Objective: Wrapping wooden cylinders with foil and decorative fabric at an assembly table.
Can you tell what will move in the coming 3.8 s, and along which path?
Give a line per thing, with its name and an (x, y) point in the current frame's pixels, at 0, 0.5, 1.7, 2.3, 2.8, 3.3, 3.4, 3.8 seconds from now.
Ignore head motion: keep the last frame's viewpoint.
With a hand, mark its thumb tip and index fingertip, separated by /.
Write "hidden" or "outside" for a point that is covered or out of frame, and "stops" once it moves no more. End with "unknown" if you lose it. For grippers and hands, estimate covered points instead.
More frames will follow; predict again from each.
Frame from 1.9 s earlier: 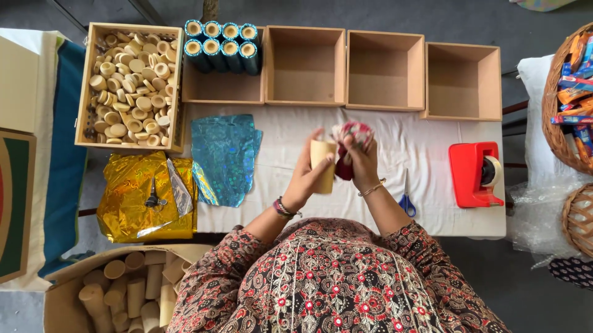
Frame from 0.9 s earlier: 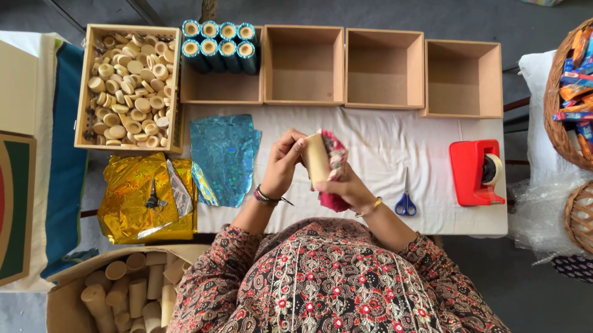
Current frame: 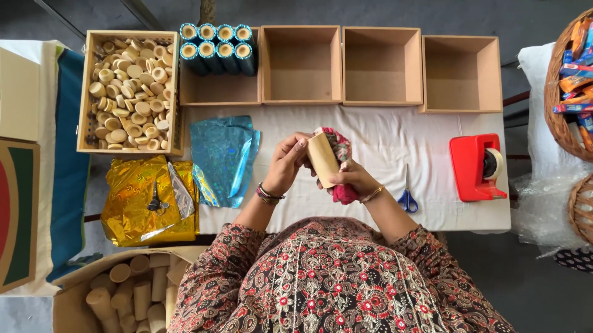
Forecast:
pale wooden cylinder: (323, 160) (316, 161) (318, 164) (311, 158) (318, 167) (322, 169) (318, 167) (327, 169)
red patterned cloth: (342, 165) (332, 166) (337, 168) (322, 165) (333, 172) (341, 172) (335, 171) (346, 170)
left hand: (302, 141)/(313, 145) (308, 144)/(314, 145) (299, 142)/(305, 148) (313, 149)/(314, 150) (311, 151)/(310, 157) (306, 152)/(314, 154) (311, 152)/(317, 148) (313, 153)/(321, 153)
right hand: (332, 179)/(315, 161) (324, 184)/(314, 153) (323, 187)/(312, 159) (320, 182)/(318, 140) (323, 191)/(323, 142) (323, 194)/(322, 143) (324, 189)/(314, 153) (336, 189)/(316, 165)

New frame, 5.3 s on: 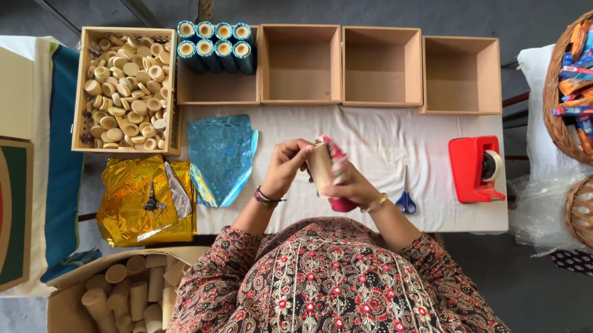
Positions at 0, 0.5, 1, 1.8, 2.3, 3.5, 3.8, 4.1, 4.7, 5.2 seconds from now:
pale wooden cylinder: (321, 168) (326, 170) (320, 171) (317, 162) (324, 174) (321, 177) (317, 175) (317, 168) (329, 173) (333, 172)
red patterned cloth: (339, 171) (346, 170) (335, 172) (332, 168) (342, 174) (339, 175) (329, 174) (328, 171) (346, 171) (351, 170)
left hand: (309, 148)/(314, 155) (313, 152)/(322, 154) (320, 156)/(319, 158) (320, 160)/(317, 157) (318, 163)/(319, 164) (309, 158)/(317, 161) (316, 159)/(320, 158) (316, 159)/(317, 153) (316, 153)/(325, 157) (319, 156)/(328, 155)
right hand: (320, 193)/(326, 139) (333, 187)/(317, 156) (323, 193)/(313, 163) (318, 190)/(322, 138) (322, 194)/(320, 140) (319, 197)/(319, 143) (318, 190)/(322, 138) (316, 190)/(319, 138) (327, 194)/(327, 139) (330, 189)/(330, 139)

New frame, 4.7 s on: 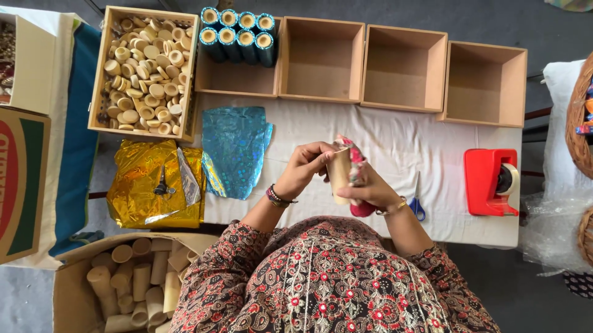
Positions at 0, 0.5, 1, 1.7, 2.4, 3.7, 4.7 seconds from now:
pale wooden cylinder: (340, 175) (344, 174) (335, 170) (340, 168) (327, 161) (325, 156) (330, 163)
red patterned cloth: (358, 174) (363, 173) (349, 174) (360, 171) (366, 152) (345, 170) (350, 175)
left hand: (330, 154)/(338, 159) (332, 157)/(341, 156) (335, 157)/(338, 154) (328, 150)/(333, 150) (330, 153)/(321, 129) (307, 142)/(314, 145) (312, 149)/(318, 154)
right hand: (337, 196)/(341, 140) (341, 191)/(344, 141) (334, 192)/(339, 140) (344, 185)/(333, 160) (364, 152)/(363, 150) (339, 162)/(344, 167) (344, 171)/(350, 168)

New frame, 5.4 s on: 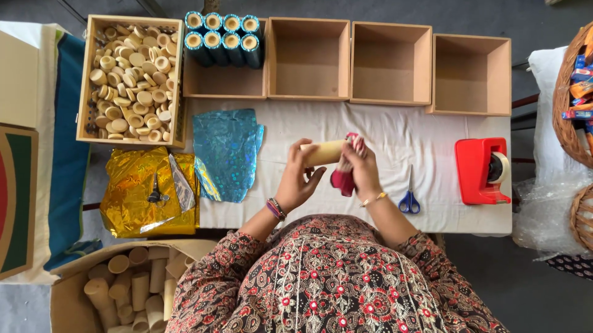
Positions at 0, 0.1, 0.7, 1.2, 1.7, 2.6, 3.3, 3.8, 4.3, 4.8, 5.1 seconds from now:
pale wooden cylinder: (324, 153) (326, 157) (319, 156) (321, 156) (320, 160) (328, 154) (334, 147) (328, 152) (332, 151) (336, 144) (333, 152)
red patterned cloth: (348, 163) (348, 162) (342, 167) (340, 165) (338, 169) (345, 166) (357, 154) stops
left hand: (326, 166)/(317, 146) (326, 166)/(315, 150) (302, 152)/(307, 155) (296, 153)/(313, 164) (299, 151)/(303, 169) (311, 145)/(318, 154) (335, 162)/(331, 151) (331, 164)/(322, 150) (328, 161)/(317, 143) (324, 156)/(316, 137) (337, 165)/(329, 144)
right hand: (342, 149)/(342, 147) (347, 144)/(343, 147) (336, 156)/(339, 150) (332, 157)/(339, 151) (330, 167)/(339, 159) (339, 162)/(345, 158) (357, 139)/(354, 138) (352, 142)/(350, 141) (354, 144)/(354, 143) (359, 142)/(359, 139) (356, 140)/(353, 141)

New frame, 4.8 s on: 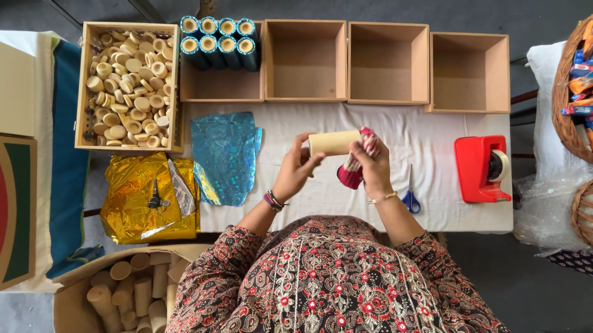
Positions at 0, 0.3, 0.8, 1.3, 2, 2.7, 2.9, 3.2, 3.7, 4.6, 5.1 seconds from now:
pale wooden cylinder: (335, 143) (331, 152) (330, 150) (329, 151) (324, 154) (329, 151) (319, 160) (322, 154) stops
red patterned cloth: (358, 158) (354, 158) (351, 159) (353, 161) (349, 165) (350, 157) (342, 170) (345, 164) (347, 162) (350, 160) (343, 157)
left hand: (323, 156)/(315, 137) (335, 165)/(327, 145) (325, 161)/(315, 144) (318, 153)/(318, 150) (322, 161)/(316, 147) (330, 159)/(319, 143) (308, 147)/(314, 155) (314, 152)/(312, 147) (324, 157)/(318, 146) (334, 169)/(328, 144) (331, 169)/(322, 144)
right hand: (358, 142)/(358, 139) (354, 140)/(352, 141) (347, 143)/(349, 142) (346, 153)/(351, 145) (333, 164)/(340, 158) (349, 144)/(348, 141) (329, 172)/(338, 163) (341, 153)/(345, 145) (341, 152)/(340, 150) (346, 144)/(345, 143) (333, 148)/(337, 146)

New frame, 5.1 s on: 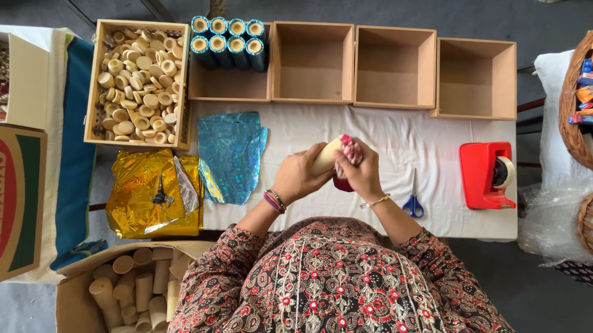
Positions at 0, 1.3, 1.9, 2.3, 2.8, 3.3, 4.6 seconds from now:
pale wooden cylinder: (326, 156) (333, 152) (329, 167) (313, 148) (320, 150) (320, 155) (333, 149)
red patterned cloth: (347, 159) (354, 156) (350, 159) (324, 159) (329, 167) (334, 166) (350, 147)
left hand: (335, 171)/(327, 146) (335, 167)/(333, 149) (334, 169)/(332, 147) (313, 133)/(314, 129) (319, 131)/(320, 136) (312, 126)/(320, 135) (335, 140)/(325, 110)
right hand: (337, 150)/(341, 148) (355, 141)/(351, 141) (336, 152)/(338, 152) (316, 169)/(324, 138) (324, 164)/(322, 148) (333, 156)/(332, 144) (356, 136)/(351, 136)

